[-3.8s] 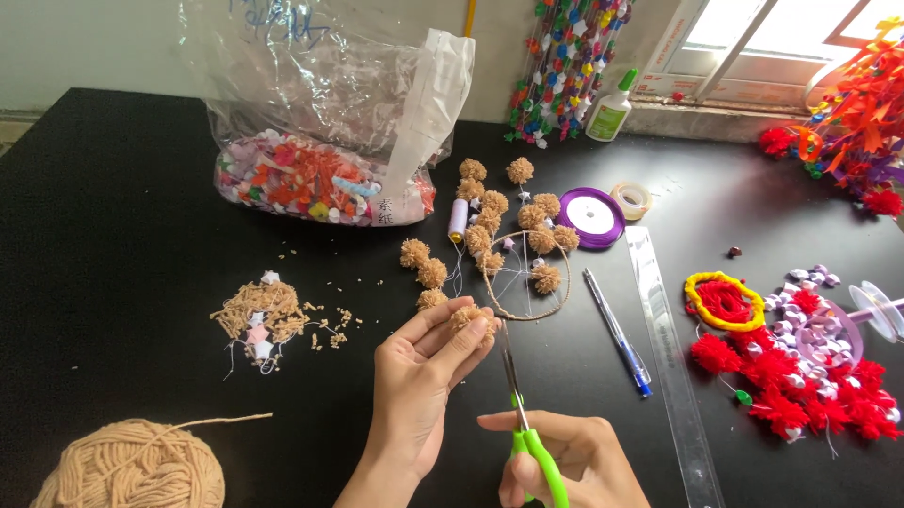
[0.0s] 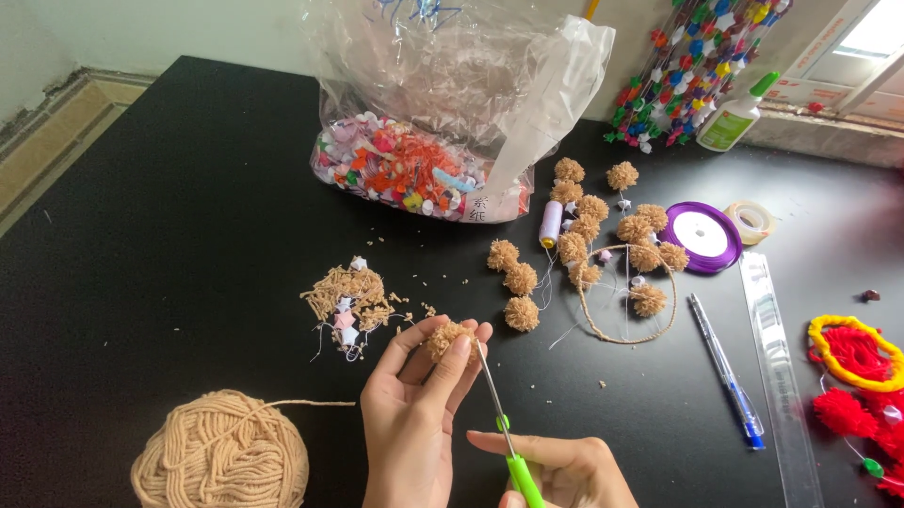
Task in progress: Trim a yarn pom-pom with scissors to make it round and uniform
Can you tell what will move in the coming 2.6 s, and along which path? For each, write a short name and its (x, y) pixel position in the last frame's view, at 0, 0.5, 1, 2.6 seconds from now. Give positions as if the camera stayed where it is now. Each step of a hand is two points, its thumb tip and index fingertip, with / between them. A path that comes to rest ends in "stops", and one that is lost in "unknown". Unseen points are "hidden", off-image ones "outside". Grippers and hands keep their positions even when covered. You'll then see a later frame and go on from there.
left hand: (461, 345)/(448, 326) (464, 343)/(451, 325) (470, 345)/(467, 330) (465, 345)/(476, 331)

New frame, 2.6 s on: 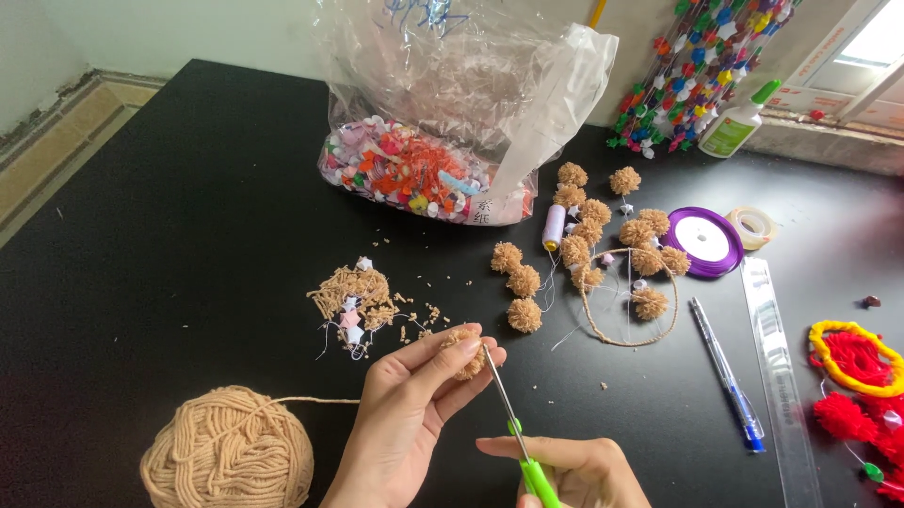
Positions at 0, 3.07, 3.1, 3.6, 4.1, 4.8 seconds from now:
left hand: (470, 345)/(481, 332) (477, 354)/(489, 330) (477, 353)/(488, 329) (481, 356)/(490, 332) (479, 353)/(485, 332) (651, 484)/(651, 468)

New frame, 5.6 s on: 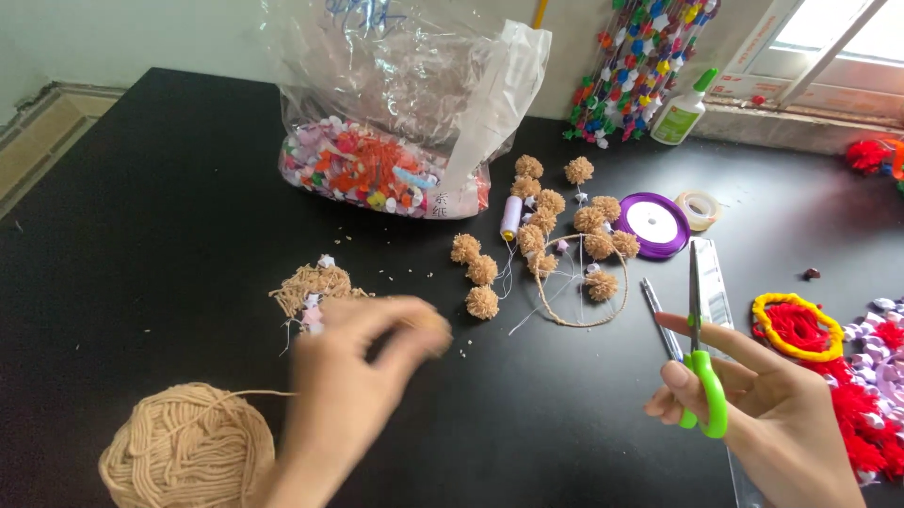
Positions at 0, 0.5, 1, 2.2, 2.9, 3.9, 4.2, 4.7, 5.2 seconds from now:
tan yarn pom-pom: (428, 333) (404, 309) (579, 396) (570, 367) (572, 360) (564, 351) (575, 362) stops
green-handled scissors: (695, 339) (631, 377) (635, 406) (657, 402) stops
left hand: (431, 336)/(430, 323) (430, 315)/(428, 290) (581, 384)/(585, 376) (563, 362)/(572, 354) (566, 357)/(560, 354) (566, 363)/(564, 353) (569, 364)/(572, 368) (567, 355)/(572, 371) (566, 351)/(574, 371)
right hand: (663, 378)/(659, 317) (622, 424)/(610, 375) (629, 450)/(642, 402) (616, 364)/(609, 371) (600, 367)/(597, 355) (599, 383)/(604, 380) (601, 376)/(600, 370) (588, 382)/(590, 368) (585, 380)/(584, 367)

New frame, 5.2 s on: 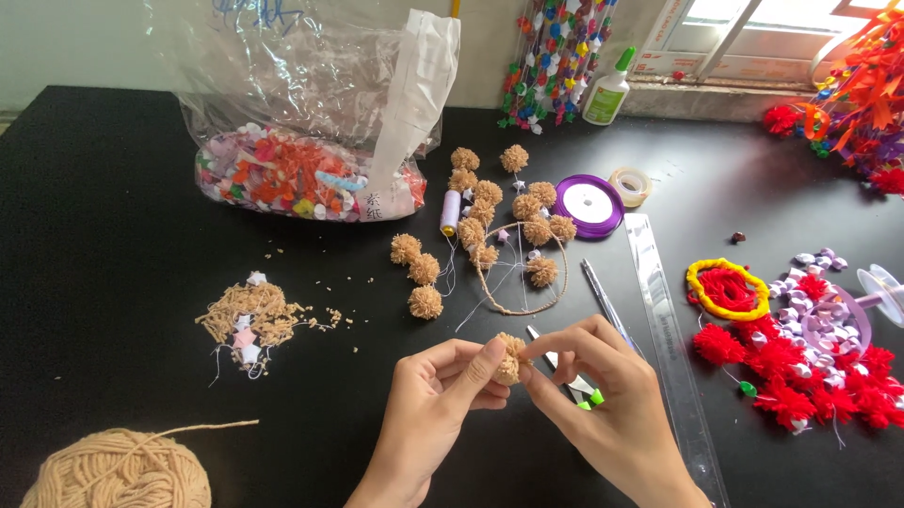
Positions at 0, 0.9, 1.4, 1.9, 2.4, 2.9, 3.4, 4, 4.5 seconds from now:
left hand: (501, 345)/(514, 365) (512, 357)/(510, 363) (520, 367)/(509, 373) (505, 354)/(503, 351) (506, 356)/(497, 349) (523, 377)/(513, 342) (521, 384)/(514, 344) (520, 386)/(519, 348) (521, 390)/(526, 354)
right hand: (523, 372)/(521, 359) (528, 371)/(529, 363) (523, 372)/(526, 369) (539, 363)/(536, 360) (522, 375)/(531, 371) (541, 368)/(541, 366) (532, 373)/(535, 364) (538, 379)/(544, 374) (533, 384)/(541, 375)

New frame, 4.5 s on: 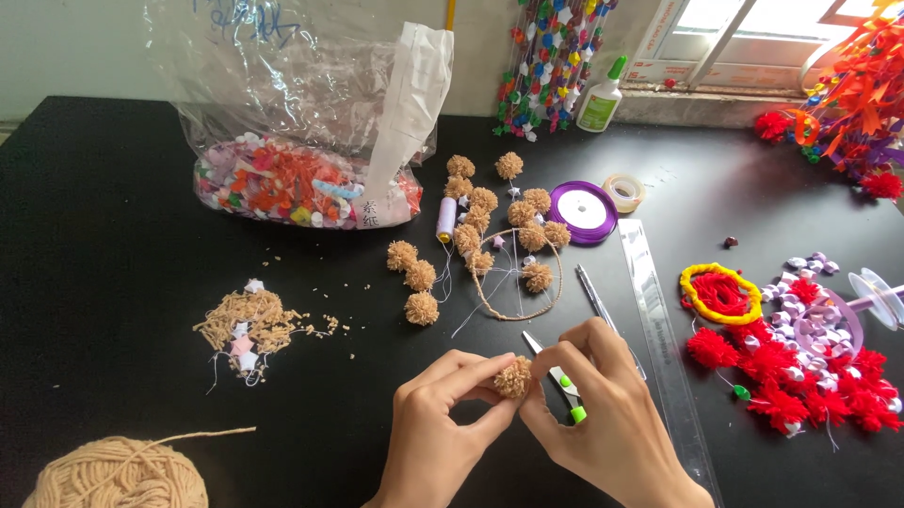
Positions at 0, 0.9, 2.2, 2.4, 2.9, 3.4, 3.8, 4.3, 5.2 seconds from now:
left hand: (516, 395)/(520, 359) (515, 393)/(517, 358) (511, 386)/(509, 350) (518, 392)/(515, 356) (515, 387)/(513, 356) (513, 387)/(508, 367) (518, 390)/(512, 370) (521, 391)/(511, 377) (529, 393)/(518, 377)
right hand: (527, 389)/(535, 381) (528, 394)/(532, 382) (543, 399)/(543, 395) (532, 392)/(534, 385) (539, 403)/(540, 404) (541, 403)/(541, 401) (545, 400)/(544, 400) (542, 393)/(542, 394) (547, 377)/(555, 380)

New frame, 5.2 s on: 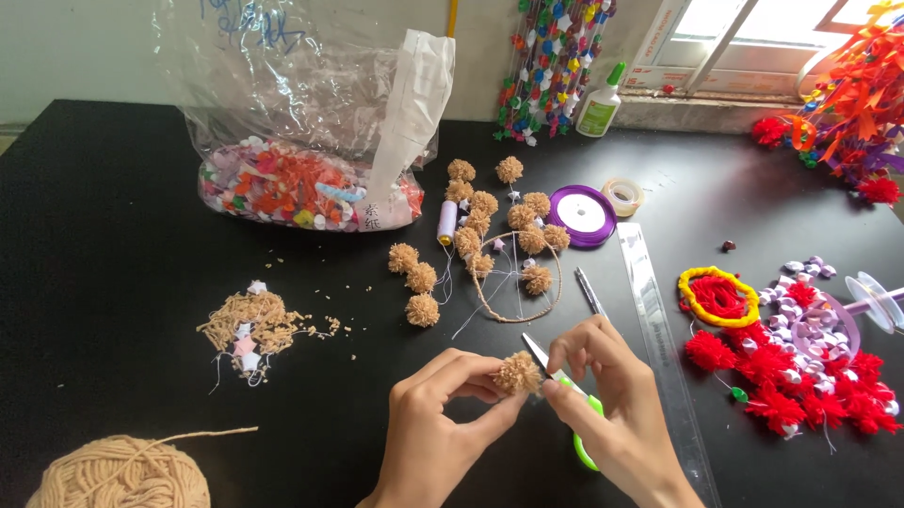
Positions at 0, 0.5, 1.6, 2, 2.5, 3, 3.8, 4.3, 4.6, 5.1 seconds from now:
tan yarn pom-pom: (518, 374) (516, 374) (523, 380) (520, 379) (523, 379) (536, 385) (529, 378) stops
right hand: (544, 377)/(552, 380) (552, 386)/(554, 387) (544, 395)/(548, 394) (538, 393)/(542, 392) (547, 387)/(555, 389) (551, 392)/(561, 393) (560, 387)/(562, 377) (551, 396)/(551, 381) (551, 397)/(557, 392) (562, 391)/(570, 378)

